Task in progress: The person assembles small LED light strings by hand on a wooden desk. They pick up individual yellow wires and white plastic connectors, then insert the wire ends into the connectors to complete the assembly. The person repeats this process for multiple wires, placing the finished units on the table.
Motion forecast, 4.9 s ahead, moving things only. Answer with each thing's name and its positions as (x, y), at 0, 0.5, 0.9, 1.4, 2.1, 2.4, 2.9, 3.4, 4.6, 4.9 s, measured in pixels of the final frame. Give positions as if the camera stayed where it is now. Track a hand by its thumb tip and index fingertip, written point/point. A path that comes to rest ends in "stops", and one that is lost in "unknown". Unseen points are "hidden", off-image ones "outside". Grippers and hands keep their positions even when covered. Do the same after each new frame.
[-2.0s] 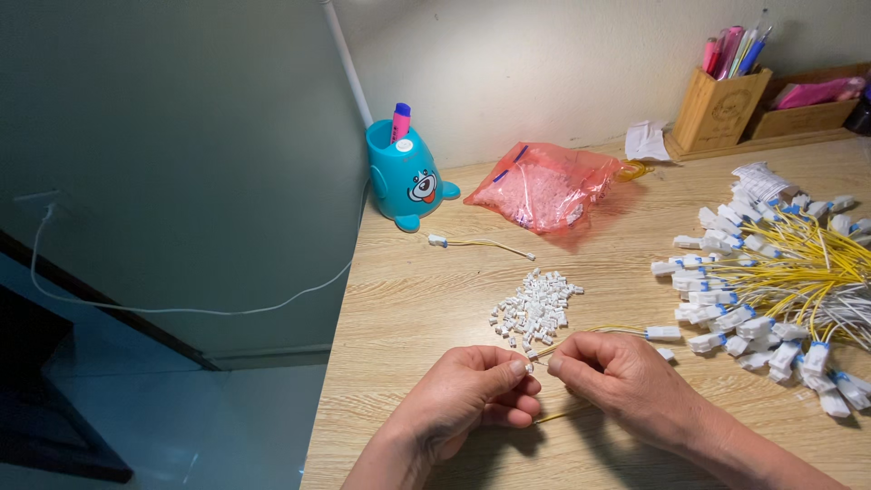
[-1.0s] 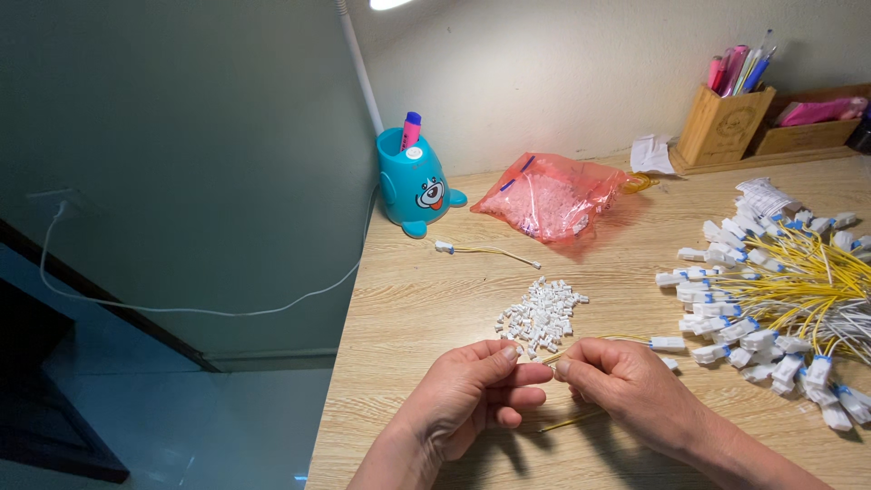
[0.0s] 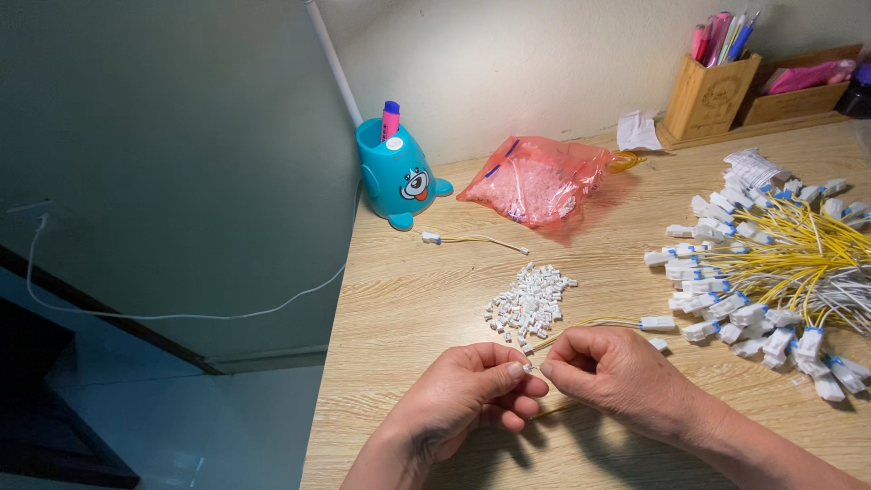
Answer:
yellow and white wire with blue-white plug: (572, 403) (569, 409) (567, 411) (568, 411) (565, 414) (565, 413) (591, 389) (601, 386) (600, 378) (600, 386)
right hand: (545, 368)/(558, 385) (560, 378)/(568, 391) (553, 374)/(565, 389) (553, 372)/(564, 392) (551, 376)/(560, 391) (544, 375)/(556, 390) (607, 364)/(606, 360) (657, 374)/(642, 356) (648, 382)/(637, 362) (650, 391)/(635, 345)

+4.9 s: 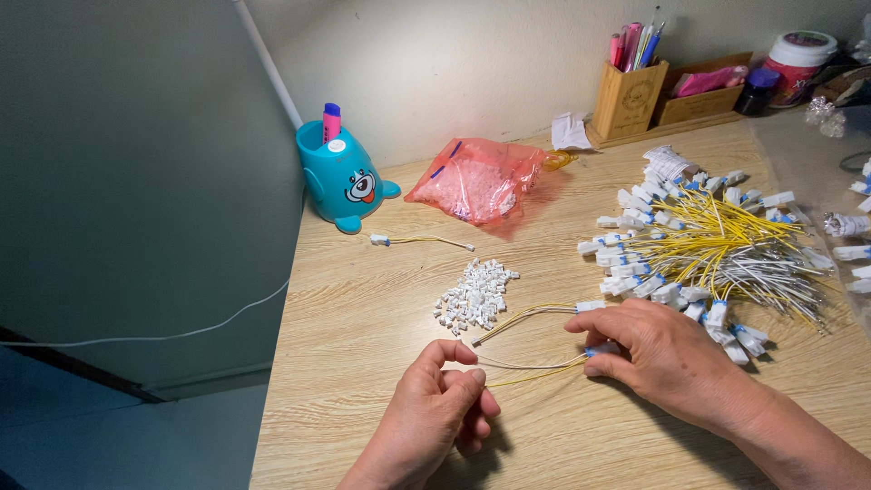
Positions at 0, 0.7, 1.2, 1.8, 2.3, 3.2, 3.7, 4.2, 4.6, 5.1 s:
yellow and white wire with blue-white plug: (540, 370) (551, 390) (539, 381) (544, 372) (551, 377) (544, 353) (545, 356) stops
left hand: (482, 371)/(475, 363) (491, 376)/(481, 370) (491, 377)/(481, 367) (491, 372)/(489, 378) (485, 373)/(484, 386) (478, 362)/(475, 371) stops
right hand: (586, 371)/(571, 329) (572, 344)/(550, 336) (503, 387)/(502, 409) (511, 376)/(513, 392) (603, 324)/(587, 322) (611, 351)/(610, 351) (620, 348)/(610, 343) (612, 349)/(606, 349) stops

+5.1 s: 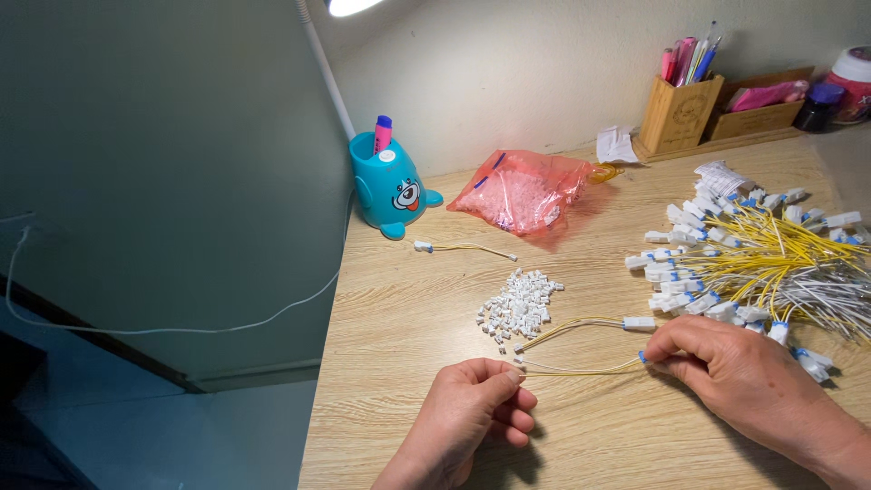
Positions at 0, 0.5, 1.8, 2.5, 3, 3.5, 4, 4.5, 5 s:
yellow and white wire with blue-white plug: (588, 372) (588, 371) (582, 382) (593, 367) (589, 365) (585, 367) (605, 368) (596, 361) (593, 349)
small white plastic connector: (519, 359) (518, 358) hidden (536, 381) (531, 374) (529, 368) (517, 366) (524, 370) (533, 377)
left hand: (520, 373)/(521, 385) (522, 375)/(521, 384) (537, 379)/(537, 387) (486, 345)/(486, 332) (532, 396)/(524, 354) (528, 369)/(534, 368) (517, 363)/(519, 368) (521, 368)/(525, 374) (533, 375)/(538, 385)
right hand: (659, 365)/(649, 363) (656, 367)/(649, 359) (559, 393)/(550, 377) (545, 382)/(543, 382) (551, 376)/(549, 373) (551, 380)/(553, 381) (554, 425)/(554, 423) (557, 410)/(559, 408) (559, 384)/(554, 380)

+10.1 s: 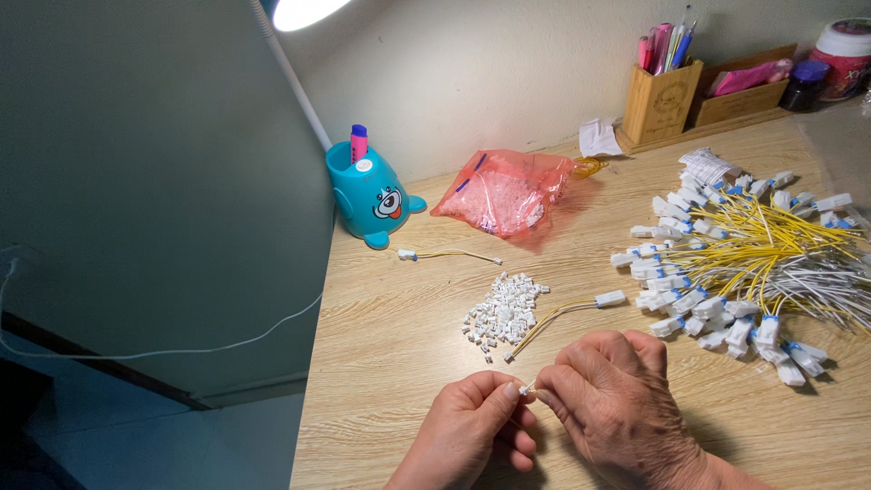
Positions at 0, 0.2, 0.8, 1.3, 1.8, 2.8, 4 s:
yellow and white wire with blue-white plug: (570, 362) (570, 364) (564, 367) (560, 366) (562, 364) (555, 358) (547, 354)
small white plastic connector: (524, 389) (527, 394) (529, 397) (529, 397) (499, 385) (484, 381) (473, 359)
left hand: (520, 387)/(528, 401) (526, 393)/(532, 404) (527, 393)/(535, 408) (529, 394)/(535, 410) (498, 382)/(505, 397) (482, 377)/(492, 398) (486, 368)/(496, 375)
right hand: (538, 389)/(543, 390) (536, 392)/(546, 393) (537, 397)/(545, 398) (533, 399)/(541, 402) (591, 360)/(582, 323) (608, 351)/(605, 350) (606, 357)/(595, 351)

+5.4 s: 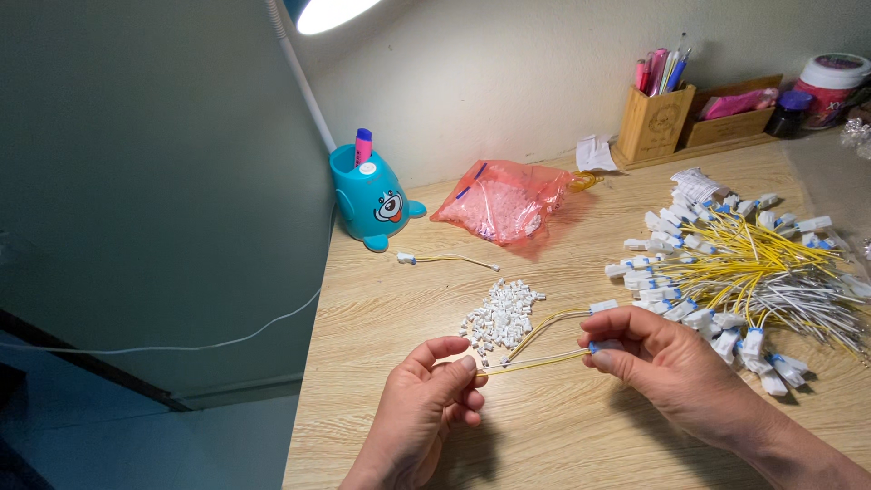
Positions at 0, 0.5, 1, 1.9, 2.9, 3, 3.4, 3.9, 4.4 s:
yellow and white wire with blue-white plug: (544, 361) (547, 366) (542, 359) (538, 354) (527, 329) (533, 322) (557, 302) (548, 326) (520, 392)
yellow and white wire with blue-white plug: (553, 318) (553, 318) (553, 318) (553, 318) (553, 318) (553, 318) (553, 318) (519, 289) (462, 284)
small white plastic connector: (480, 372) (484, 374) (474, 357) (464, 359) (453, 334) (464, 315) (485, 285) (469, 316) (449, 400)
left hand: (474, 363)/(467, 346) (481, 375)/(491, 366) (466, 353)/(472, 345) (459, 352)/(467, 351) (451, 339)/(456, 333) (474, 352)/(465, 335) (516, 363)/(501, 366) (464, 313)/(463, 322) (413, 305)/(415, 315)
right hand: (592, 361)/(583, 332) (600, 355)/(588, 319) (595, 363)/(587, 323) (598, 354)/(592, 319) (582, 322)/(569, 287) (593, 314)/(584, 277) (618, 303)/(612, 268) (608, 322)/(600, 282) (572, 371)/(556, 348)

